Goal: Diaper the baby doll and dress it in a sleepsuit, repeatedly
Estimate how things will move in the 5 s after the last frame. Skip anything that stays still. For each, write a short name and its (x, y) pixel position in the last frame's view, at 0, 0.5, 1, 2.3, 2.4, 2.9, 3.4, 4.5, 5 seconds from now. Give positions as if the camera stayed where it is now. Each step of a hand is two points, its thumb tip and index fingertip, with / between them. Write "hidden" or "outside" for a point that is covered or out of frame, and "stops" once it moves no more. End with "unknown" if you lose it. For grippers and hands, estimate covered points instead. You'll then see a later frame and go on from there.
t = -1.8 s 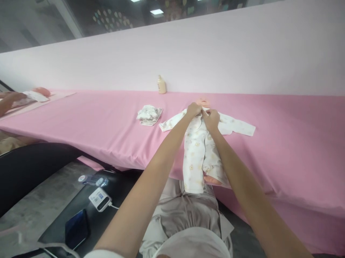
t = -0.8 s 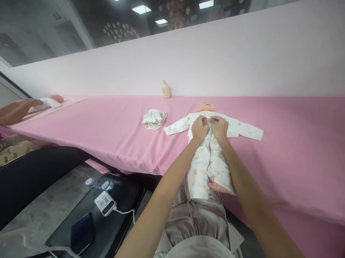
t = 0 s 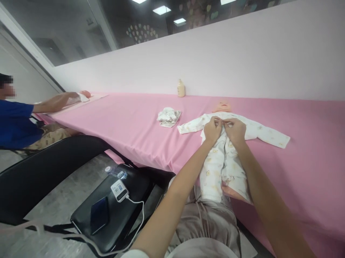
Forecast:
right hand: (224, 123)/(222, 122) (225, 123)/(226, 120) (226, 122)/(225, 122) (226, 121)/(224, 121) (227, 121)/(225, 120) (230, 126)/(229, 126) (232, 123)/(232, 125) (230, 127)/(226, 123) (230, 128)/(227, 121)

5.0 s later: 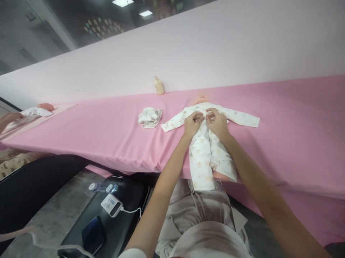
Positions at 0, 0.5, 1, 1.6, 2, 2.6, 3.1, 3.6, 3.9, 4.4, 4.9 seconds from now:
left hand: (204, 117)/(203, 115) (204, 117)/(203, 112) (202, 119)/(203, 112) (202, 118)/(198, 112) (202, 118)/(197, 113) (203, 118)/(201, 115) (204, 120)/(200, 114) (205, 119)/(198, 114) (205, 119)/(198, 116) (204, 119)/(201, 118) (197, 122)/(198, 126)
right hand: (208, 118)/(205, 112) (206, 119)/(204, 116) (206, 120)/(204, 117) (206, 118)/(206, 114) (207, 119)/(207, 120) (207, 118)/(209, 118) (208, 118)/(209, 117) (206, 118)/(208, 116) (207, 117)/(207, 116) (208, 117)/(208, 116) (218, 126)/(217, 127)

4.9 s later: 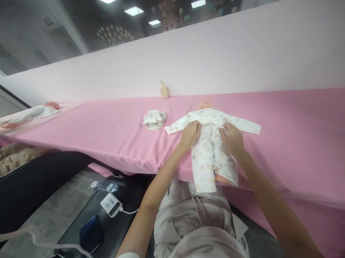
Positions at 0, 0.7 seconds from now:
left hand: (201, 125)/(202, 129) (193, 135)/(195, 135)
right hand: (221, 130)/(220, 131) (200, 183)/(203, 167)

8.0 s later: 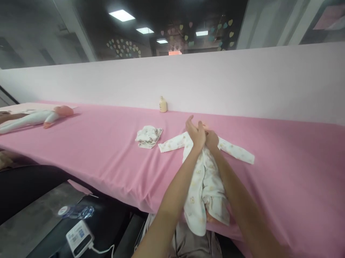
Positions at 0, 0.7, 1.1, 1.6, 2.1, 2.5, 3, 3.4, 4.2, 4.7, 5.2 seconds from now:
left hand: (198, 125)/(193, 120) (200, 135)/(201, 131) (200, 136)/(201, 130) (202, 142)/(202, 136) (200, 142)/(201, 142) (199, 142)/(200, 143) (200, 142)/(201, 143) (199, 149)/(201, 148) (200, 153)/(202, 155) stops
right hand: (204, 134)/(201, 136) (204, 135)/(203, 136) (204, 135)/(203, 137) (205, 146)/(203, 143) (205, 145)/(202, 145) (203, 145)/(203, 145) (205, 146)/(204, 146) (204, 150)/(201, 146) (205, 155)/(205, 156) stops

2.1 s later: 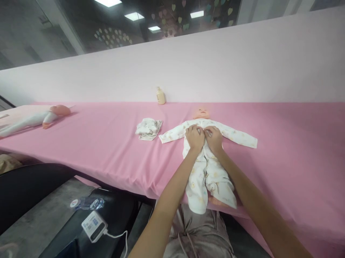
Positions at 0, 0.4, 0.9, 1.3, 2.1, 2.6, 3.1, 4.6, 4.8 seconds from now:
left hand: (200, 128)/(201, 129) (200, 129)/(201, 130) (201, 129)/(202, 129) (199, 135)/(202, 134) (201, 139)/(203, 141) (202, 138)/(202, 139) (202, 140)/(204, 138) (175, 128)/(176, 128) (162, 132)/(160, 129)
right hand: (206, 131)/(203, 131) (204, 131)/(204, 132) (206, 131)/(204, 132) (205, 135)/(202, 133) (206, 140)/(206, 141) (206, 139)/(207, 140) (206, 139)/(207, 140) (229, 129)/(229, 127) (261, 128)/(261, 125)

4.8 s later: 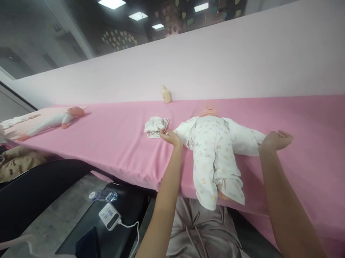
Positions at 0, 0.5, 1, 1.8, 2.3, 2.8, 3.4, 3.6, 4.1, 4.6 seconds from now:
white patterned baby shirt: (216, 129) (220, 135) stops
white patterned baby pants: (216, 158) (215, 159) (215, 163) (216, 170) (215, 173) (216, 179) (218, 179) (219, 181) (217, 184) (218, 193)
left hand: (170, 129)/(168, 127) (208, 135)/(203, 125) (210, 154)/(204, 137) (209, 180)/(208, 148) (217, 179)/(205, 153) (214, 200)/(211, 158) (213, 211)/(208, 159) (215, 211)/(207, 160) (214, 203)/(210, 170) (211, 199)/(213, 185)
right hand: (273, 124)/(273, 120) (215, 134)/(220, 125) (217, 151)/(221, 135) (215, 164)/(224, 144) (218, 162)/(219, 154) (224, 163)/(222, 161) (221, 170)/(223, 164) (233, 198)/(224, 164) (226, 196)/(227, 173) (231, 199)/(226, 191)

